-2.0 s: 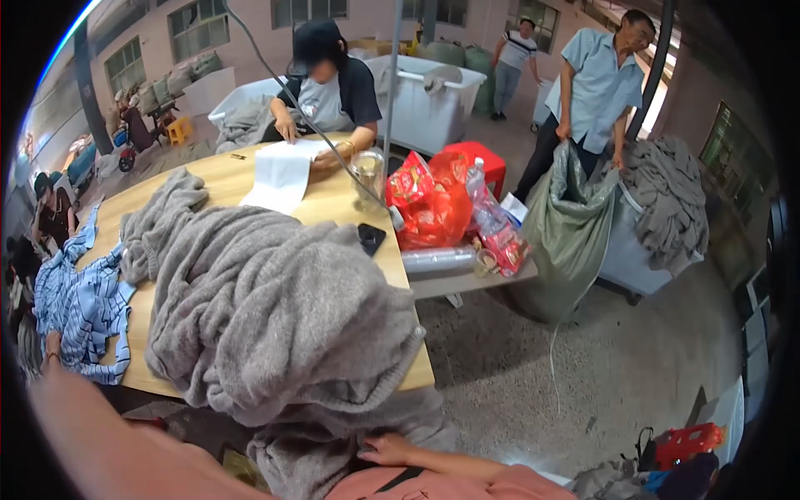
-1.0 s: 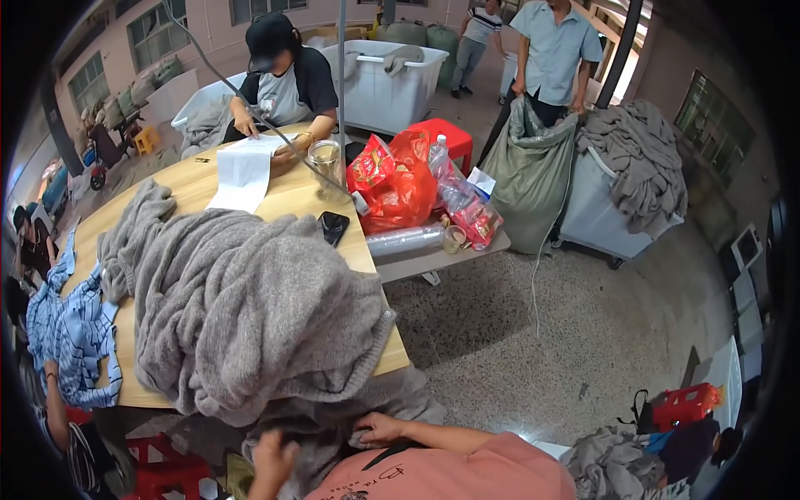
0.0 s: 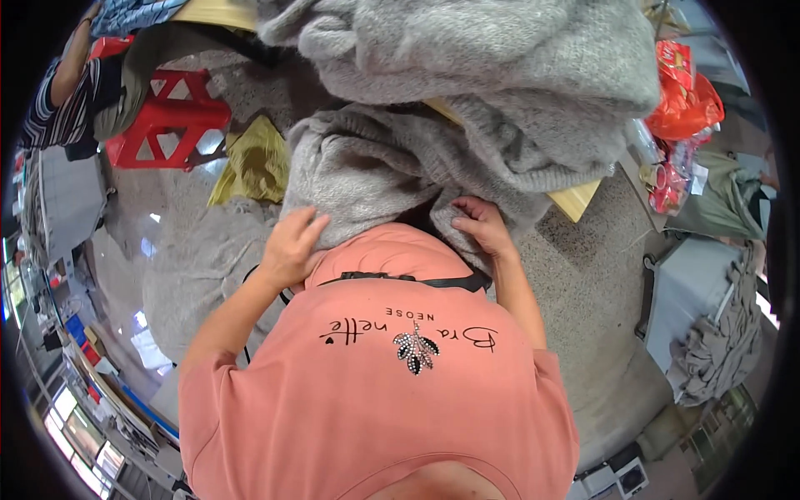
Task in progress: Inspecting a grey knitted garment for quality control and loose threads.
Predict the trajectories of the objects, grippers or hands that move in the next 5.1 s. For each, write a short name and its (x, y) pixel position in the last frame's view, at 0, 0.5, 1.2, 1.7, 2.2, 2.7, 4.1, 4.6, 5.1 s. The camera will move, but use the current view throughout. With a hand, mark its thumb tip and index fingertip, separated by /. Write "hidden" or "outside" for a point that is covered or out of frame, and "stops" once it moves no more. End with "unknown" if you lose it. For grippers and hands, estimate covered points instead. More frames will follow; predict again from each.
grey knitted cardigan: (394, 172) (378, 178) (433, 185) (432, 180) (438, 178) (449, 174) (447, 164) (455, 179) (418, 178)
left hand: (318, 243)/(322, 215) (303, 255)/(295, 256) (364, 174)/(364, 170) (401, 193)/(398, 190) (406, 201)/(397, 197) (410, 195)/(413, 192) (422, 180)/(426, 179) (426, 183)/(431, 184) (417, 192)/(420, 189)
right hand: (454, 221)/(449, 206) (461, 224)/(458, 208) (417, 238)/(417, 211) (415, 206)/(416, 214) (418, 204)/(411, 204) (420, 194)/(417, 195) (405, 210)/(414, 211) (433, 201)/(435, 198) (428, 198)/(429, 197)

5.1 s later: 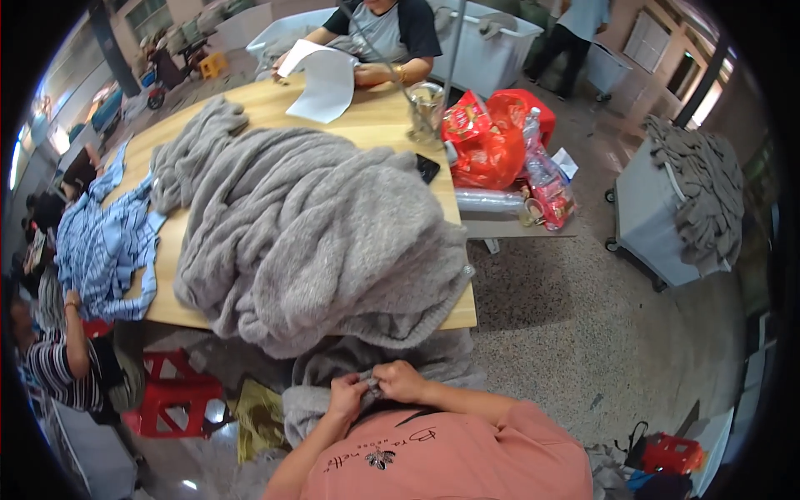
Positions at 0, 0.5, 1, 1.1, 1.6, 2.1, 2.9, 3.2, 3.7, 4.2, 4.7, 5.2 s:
grey knitted cardigan: (365, 372) (359, 372) (366, 369) (369, 372) (351, 365) (346, 374) (349, 383) (349, 382) (348, 382) (349, 378) (363, 377) (337, 406)
left hand: (371, 381)/(373, 378) (368, 380)/(371, 376) (359, 386)/(361, 384) (358, 388)/(359, 386) (353, 380)/(354, 374) (352, 386)/(352, 390) (360, 399)/(356, 396) (358, 399)/(355, 399) (356, 399)/(355, 398) (361, 395)/(360, 393) (325, 383)/(327, 381) (219, 422)/(223, 412)
right hand: (379, 380)/(379, 380) (379, 376)/(375, 370) (370, 387)/(372, 386) (371, 385)/(377, 386) (367, 367)/(368, 367) (366, 392)/(354, 374) (360, 382)/(362, 389) (360, 390)/(364, 396) (360, 392)/(364, 394) (362, 386)/(363, 385) (408, 393)/(410, 376) (405, 429)/(398, 421)

